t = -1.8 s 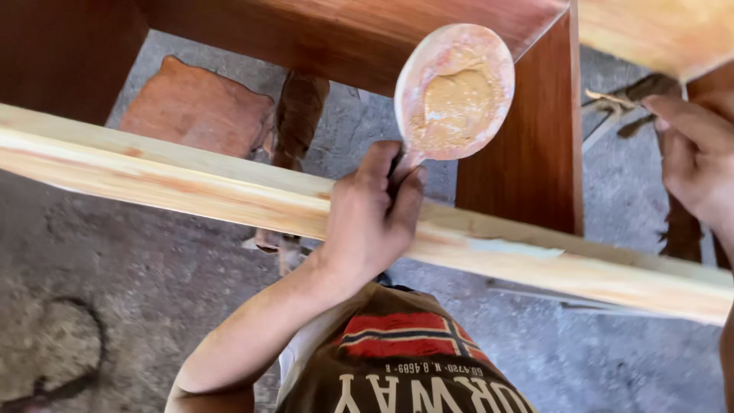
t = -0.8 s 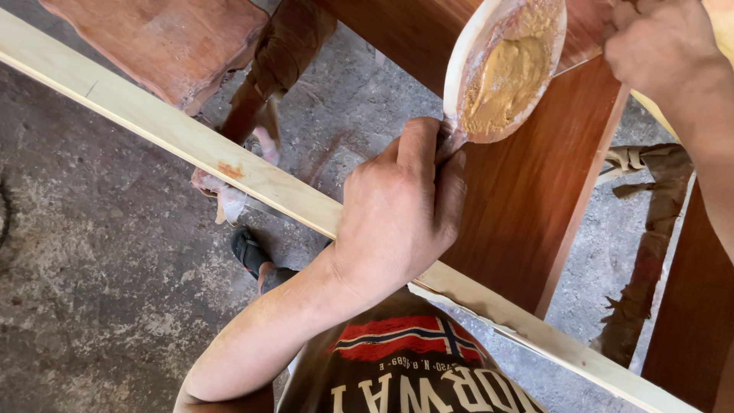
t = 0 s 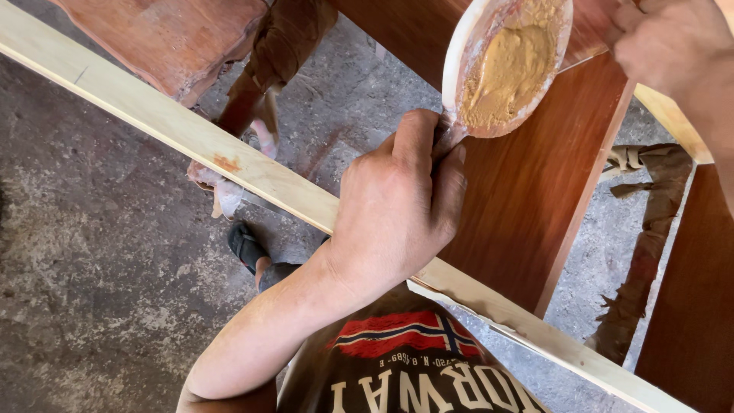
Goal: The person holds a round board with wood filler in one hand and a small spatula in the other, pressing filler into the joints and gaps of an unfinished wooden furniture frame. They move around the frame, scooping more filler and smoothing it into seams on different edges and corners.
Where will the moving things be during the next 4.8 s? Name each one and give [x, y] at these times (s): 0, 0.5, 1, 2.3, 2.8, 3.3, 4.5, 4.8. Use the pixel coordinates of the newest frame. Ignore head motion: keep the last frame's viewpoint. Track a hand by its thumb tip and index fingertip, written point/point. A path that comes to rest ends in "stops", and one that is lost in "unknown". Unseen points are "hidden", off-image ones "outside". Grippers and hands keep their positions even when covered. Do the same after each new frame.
round paddle board with wood filler: [508, 63] [505, 64] [504, 62] [493, 51] [493, 52] [495, 51] [496, 46] [496, 46]
small metal spatula: [606, 44] [618, 38] [626, 27] [634, 31] [669, 5] [672, 13] outside [677, 2]
left hand: [456, 158]/[434, 137] [459, 157]/[432, 142] [457, 155]/[434, 137] [448, 144]/[424, 132] [450, 147]/[426, 130] [450, 144]/[427, 127] stops
right hand: [644, 47]/[631, 31] [639, 43]/[645, 34] [646, 50]/[657, 43] [647, 38]/[655, 29] [641, 37]/[645, 33] [652, 50]/[645, 40] [653, 39]/[661, 39] [648, 35]/[653, 29]

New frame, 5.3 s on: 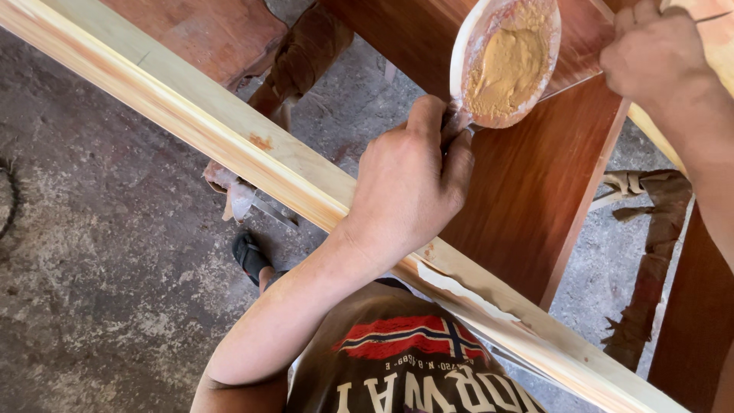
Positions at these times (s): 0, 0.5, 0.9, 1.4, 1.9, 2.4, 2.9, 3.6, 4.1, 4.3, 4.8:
round paddle board with wood filler: [506, 59] [507, 59] [508, 54] [508, 57] [548, 90] outside outside outside outside outside outside
small metal spatula: [659, 30] [663, 31] [666, 32] [641, 89] [612, 215] [520, 285] [418, 233] outside [125, 187] [178, 201] [66, 132]
left hand: [465, 138]/[444, 126] [466, 139]/[445, 123] [465, 139]/[443, 125] [455, 136]/[439, 114] [446, 183]/[442, 157] outside outside outside outside outside outside
right hand: [622, 67]/[632, 65] [640, 70]/[642, 68] [626, 61]/[623, 62] [625, 102]/[621, 93] [607, 198]/[605, 184] [529, 307]/[529, 294] [432, 259]/[431, 229] outside [130, 201]/[125, 204] [177, 206]/[177, 208] [67, 144]/[84, 139]

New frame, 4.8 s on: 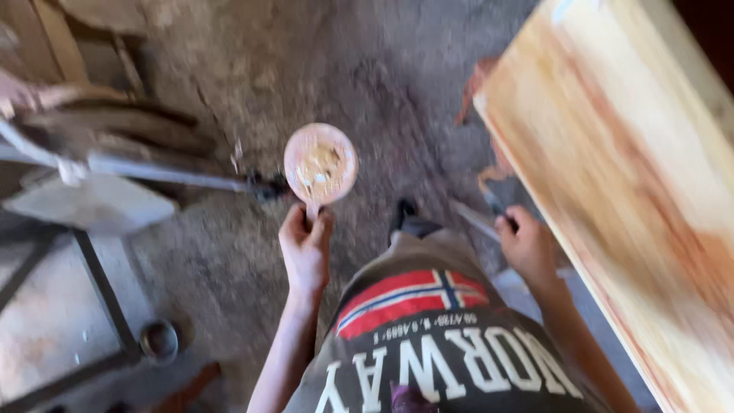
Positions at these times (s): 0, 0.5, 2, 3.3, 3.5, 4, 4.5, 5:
round paddle board with wood filler: [320, 164] [360, 7] outside outside outside outside outside outside
small metal spatula: [498, 209] [466, 142] [615, 40] [591, 58] [585, 53] [597, 40] outside [653, 71]
left hand: [326, 207]/[323, 216] [340, 55]/[336, 58] outside outside outside outside outside outside
right hand: [497, 219]/[503, 217] [465, 146]/[473, 143] [619, 70]/[633, 38] [591, 83]/[591, 65] [594, 77]/[587, 59] [602, 57]/[599, 45] [632, 28]/[654, 7] [650, 73]/[660, 73]

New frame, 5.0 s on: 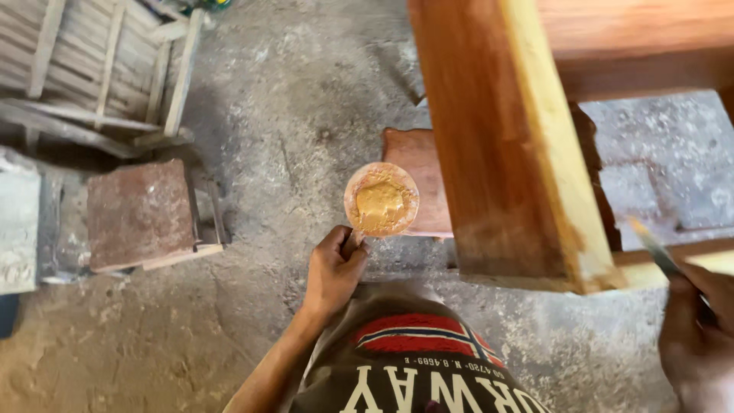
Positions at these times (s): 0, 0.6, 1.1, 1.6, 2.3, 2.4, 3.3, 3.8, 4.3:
round paddle board with wood filler: [381, 200] [271, 164] [327, 97] [384, 37] [410, 12] [409, 9] outside outside outside
small metal spatula: [665, 264] [469, 227] [434, 172] [462, 120] [453, 87] [455, 84] [486, 72] [481, 67] [474, 53]
left hand: [363, 243]/[357, 247] [253, 192]/[242, 197] [301, 119]/[291, 119] [349, 61]/[344, 62] [374, 23]/[367, 26] [373, 17]/[364, 20] outside outside outside
right hand: [671, 270]/[668, 260] [479, 244]/[480, 242] [435, 185]/[444, 171] [460, 131]/[470, 121] [449, 103]/[459, 89] [450, 100]/[460, 83] [481, 86]/[490, 56] [477, 82]/[489, 50] [479, 60]/[487, 37]

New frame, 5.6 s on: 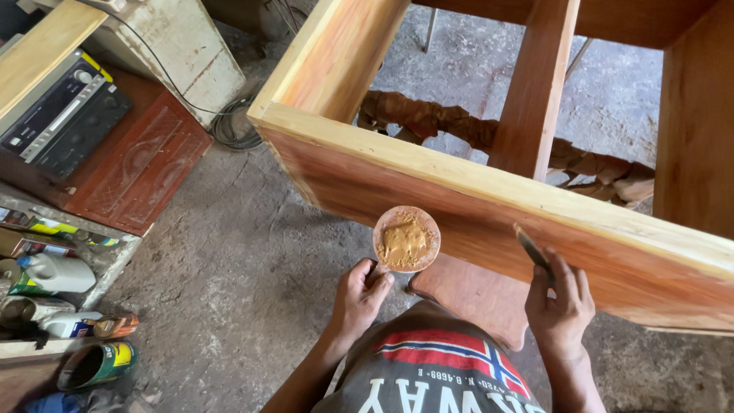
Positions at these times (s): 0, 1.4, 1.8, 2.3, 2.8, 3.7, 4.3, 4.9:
round paddle board with wood filler: [406, 239] [402, 244] [404, 245] [407, 246] [404, 248] [519, 353] outside outside
small metal spatula: [536, 255] [551, 266] [545, 257] [539, 256] [536, 248] outside outside outside
left hand: [393, 272]/[381, 282] [381, 282]/[368, 292] [381, 282]/[369, 291] [382, 283]/[371, 291] [384, 281]/[376, 288] [493, 387]/[486, 381] outside outside
right hand: [543, 264]/[550, 249] [558, 272]/[563, 258] [551, 270]/[553, 251] [544, 262]/[533, 241] [537, 255]/[531, 232] outside outside outside

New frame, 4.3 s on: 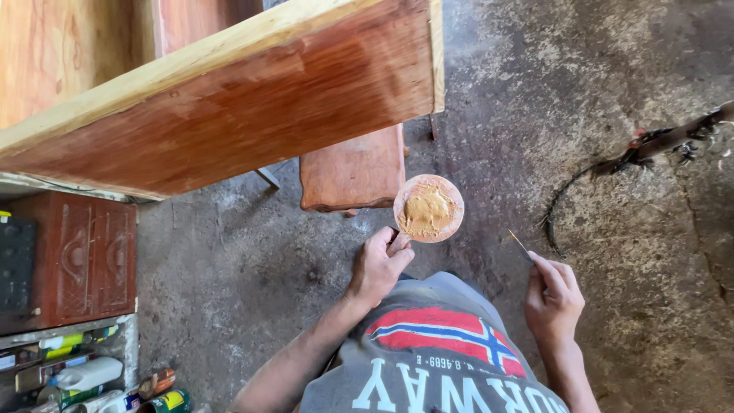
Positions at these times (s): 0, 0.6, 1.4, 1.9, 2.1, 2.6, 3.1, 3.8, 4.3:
round paddle board with wood filler: [429, 209] [500, 154] outside outside outside outside outside outside outside
small metal spatula: [525, 251] [598, 205] outside outside outside outside outside outside outside
left hand: [409, 251]/[404, 251] [475, 191]/[466, 193] [520, 4]/[503, 15] outside outside outside outside outside outside
right hand: [534, 260]/[532, 244] [603, 213]/[606, 196] outside outside outside outside outside outside outside

